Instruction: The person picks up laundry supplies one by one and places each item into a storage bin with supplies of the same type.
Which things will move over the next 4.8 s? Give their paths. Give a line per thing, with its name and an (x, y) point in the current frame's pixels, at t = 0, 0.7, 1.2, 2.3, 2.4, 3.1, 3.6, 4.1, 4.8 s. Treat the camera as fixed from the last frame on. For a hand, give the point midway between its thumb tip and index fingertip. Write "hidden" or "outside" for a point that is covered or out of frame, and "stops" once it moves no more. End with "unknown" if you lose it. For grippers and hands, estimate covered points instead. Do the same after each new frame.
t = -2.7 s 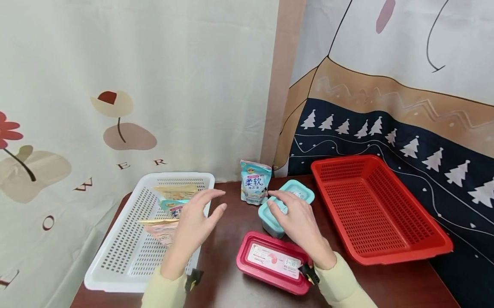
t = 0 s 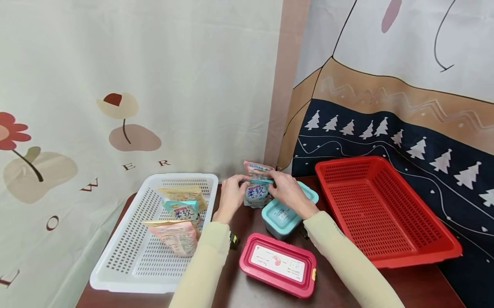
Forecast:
teal detergent pouch: (257, 192) (253, 196) (252, 196) (246, 196) (245, 198) (239, 213) (226, 229) (209, 237) (179, 247)
left hand: (243, 180) (240, 180) (238, 180) (233, 179) (232, 179) (223, 195) (210, 210) (190, 220) (151, 234)
right hand: (261, 180) (256, 180) (255, 179) (254, 180) (253, 180) (245, 199) (232, 216) (215, 223) (181, 235)

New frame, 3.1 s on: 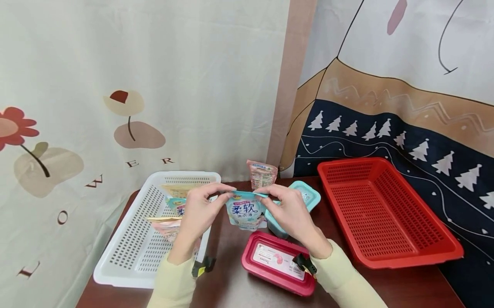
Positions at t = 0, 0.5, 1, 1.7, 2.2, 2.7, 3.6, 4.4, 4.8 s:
teal detergent pouch: (245, 210) (233, 225) (217, 232) (188, 241) (170, 243) (162, 248) (169, 249) (173, 248) (173, 248)
left hand: (227, 193) (214, 208) (194, 217) (156, 230) (137, 232) (132, 235) (146, 241) (158, 225) (188, 216)
right hand: (249, 197) (236, 214) (219, 221) (186, 231) (165, 233) (155, 233) (170, 241) (198, 227) (225, 220)

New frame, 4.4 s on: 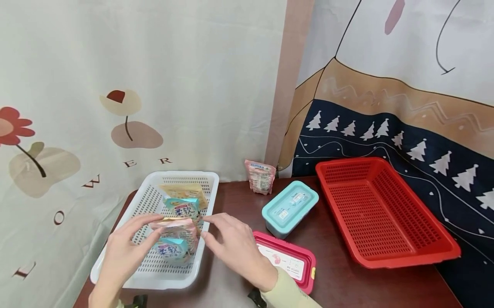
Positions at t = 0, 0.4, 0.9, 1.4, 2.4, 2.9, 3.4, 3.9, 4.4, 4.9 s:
pink detergent pouch: (260, 177) (260, 177) (260, 177) (260, 177) (261, 178) (260, 181) (260, 189) (259, 188) (255, 185) (255, 188)
left hand: (155, 225) (185, 216) (223, 193) (243, 173) (248, 163) (247, 170) (247, 174) (246, 173) (242, 170) (242, 171)
right hand: (195, 227) (222, 221) (264, 198) (274, 176) (262, 167) (261, 173) stops

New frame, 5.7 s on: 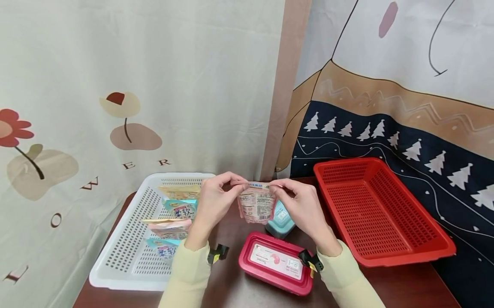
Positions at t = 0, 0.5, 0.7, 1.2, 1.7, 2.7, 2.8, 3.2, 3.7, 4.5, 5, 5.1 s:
pink detergent pouch: (256, 203) (248, 213) (241, 216) (222, 223) (196, 234) (161, 248) (159, 247) (164, 256) (165, 260) (169, 255) stops
left hand: (240, 184) (230, 194) (223, 198) (201, 209) (172, 224) (132, 237) (130, 238) (139, 248) (139, 254) (147, 225) (195, 211) (208, 211)
right hand: (263, 189) (252, 201) (245, 204) (224, 213) (198, 226) (155, 238) (154, 238) (160, 247) (163, 255) (198, 228) (247, 212) (256, 211)

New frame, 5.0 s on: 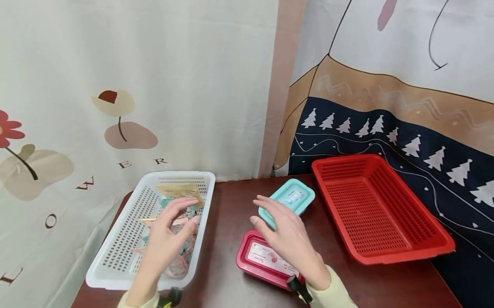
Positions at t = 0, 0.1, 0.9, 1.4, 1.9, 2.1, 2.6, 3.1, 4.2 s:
pink-lidded laundry pod box: (272, 260) (272, 260) (272, 260) (273, 258) (269, 248) (268, 246) (260, 237) (260, 236) (272, 230)
left hand: (192, 211) (205, 211) (245, 229) (247, 237) (239, 229) (237, 229) (228, 223) (226, 228) (234, 226)
right hand: (245, 211) (254, 210) (288, 224) (287, 258) (288, 236) (287, 231) (282, 219) (284, 222) (298, 219)

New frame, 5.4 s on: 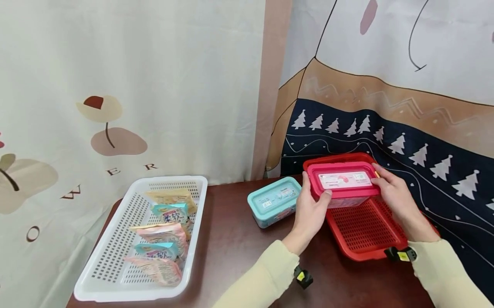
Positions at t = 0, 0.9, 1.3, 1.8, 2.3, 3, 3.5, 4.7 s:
pink-lidded laundry pod box: (343, 183) (356, 185) (353, 186) stops
left hand: (311, 179) (329, 185) (327, 185) (330, 184) (330, 180) (305, 185) (277, 187) (240, 203)

